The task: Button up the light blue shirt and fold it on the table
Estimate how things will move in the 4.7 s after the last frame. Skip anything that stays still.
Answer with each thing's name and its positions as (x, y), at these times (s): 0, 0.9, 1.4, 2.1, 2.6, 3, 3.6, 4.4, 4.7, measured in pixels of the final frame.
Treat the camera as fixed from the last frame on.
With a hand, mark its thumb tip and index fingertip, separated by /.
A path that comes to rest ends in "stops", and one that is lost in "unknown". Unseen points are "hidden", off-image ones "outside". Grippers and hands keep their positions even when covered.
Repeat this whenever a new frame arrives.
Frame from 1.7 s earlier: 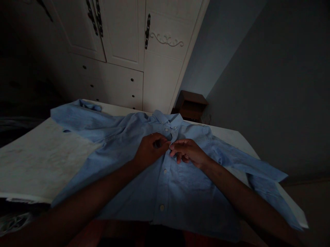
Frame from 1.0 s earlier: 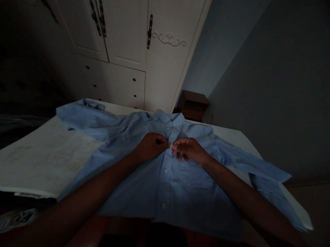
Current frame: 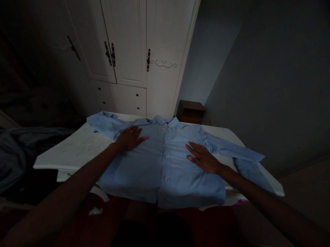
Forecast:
left hand: (145, 138)/(141, 130) (161, 145)/(162, 137) (162, 145)/(162, 137) (159, 136)/(159, 139) (161, 119)/(167, 119) (162, 118)/(163, 118) (163, 123)/(163, 125) (164, 130)/(165, 134) (164, 130)/(166, 131)
right hand: (189, 159)/(185, 146) (165, 155)/(161, 145) (179, 140)/(178, 138) (172, 146)/(168, 146) (175, 122)/(170, 111) (174, 120)/(169, 115) (171, 126)/(163, 124) (169, 132)/(168, 133) (168, 131)/(168, 133)

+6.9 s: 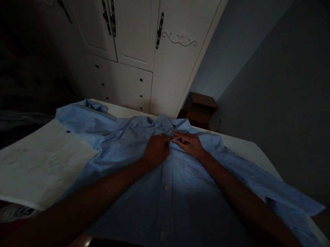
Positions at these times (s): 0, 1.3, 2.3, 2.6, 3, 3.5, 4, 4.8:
left hand: (167, 142)/(176, 139) (171, 141)/(173, 136) (172, 141)/(172, 137) (173, 140)/(173, 137) (171, 138)/(170, 134) (170, 134)/(171, 134) (170, 134)/(168, 139) (167, 137)/(166, 130)
right hand: (173, 142)/(171, 133) (177, 139)/(174, 133) (178, 139)/(177, 130) (178, 139)/(177, 130) (179, 134)/(180, 136) (174, 138)/(175, 140) (174, 139)/(175, 141) (169, 140)/(175, 143)

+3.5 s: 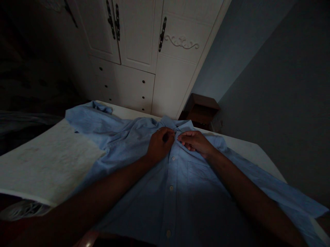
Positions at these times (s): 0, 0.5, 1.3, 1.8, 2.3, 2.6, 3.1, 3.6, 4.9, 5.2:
left hand: (173, 135)/(174, 135) (173, 135)/(171, 139) (170, 138)/(169, 131) (164, 135)/(164, 130) (165, 134)/(163, 131) (166, 134)/(164, 130) (160, 123)/(159, 124) (172, 121)/(177, 117) (176, 127)/(179, 127) (175, 128)/(179, 126)
right hand: (178, 139)/(179, 141) (178, 139)/(178, 141) (172, 141)/(178, 144) (182, 134)/(182, 132) unknown

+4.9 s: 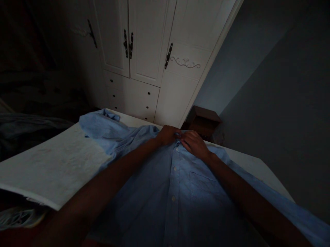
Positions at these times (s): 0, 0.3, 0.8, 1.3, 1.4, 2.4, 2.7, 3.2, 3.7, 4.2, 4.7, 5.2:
left hand: (180, 137)/(182, 137) (178, 138)/(182, 136) (181, 136)/(183, 136) (182, 136)/(183, 136) (182, 136)/(183, 136) (178, 138)/(177, 134) (177, 138)/(176, 134) (177, 139)/(180, 133) (185, 144)/(186, 138) (183, 143)/(184, 137) (181, 141)/(182, 137) (180, 140)/(180, 139)

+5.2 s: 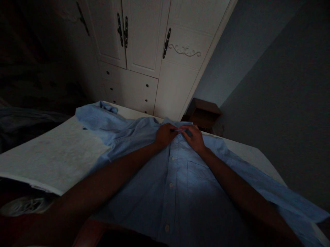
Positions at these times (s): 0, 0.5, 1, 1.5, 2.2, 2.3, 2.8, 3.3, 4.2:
right hand: (180, 131)/(179, 129) (181, 131)/(181, 128) (183, 132)/(181, 130) (183, 131)/(182, 128) (180, 136)/(176, 134) (177, 137)/(175, 139) (180, 132)/(179, 134) (180, 133)/(181, 135) (179, 132)/(179, 129)

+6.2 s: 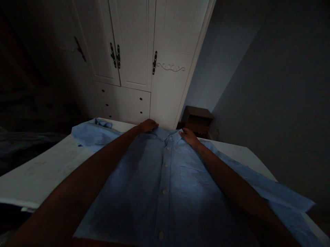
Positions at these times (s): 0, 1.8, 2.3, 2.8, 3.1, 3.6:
left hand: (159, 125)/(157, 129) (128, 132)/(125, 134) unknown
right hand: (179, 132)/(179, 133) (210, 149)/(219, 151) (212, 142)/(212, 144) (198, 140)/(199, 142) (197, 137)/(194, 138) (184, 138)/(183, 138)

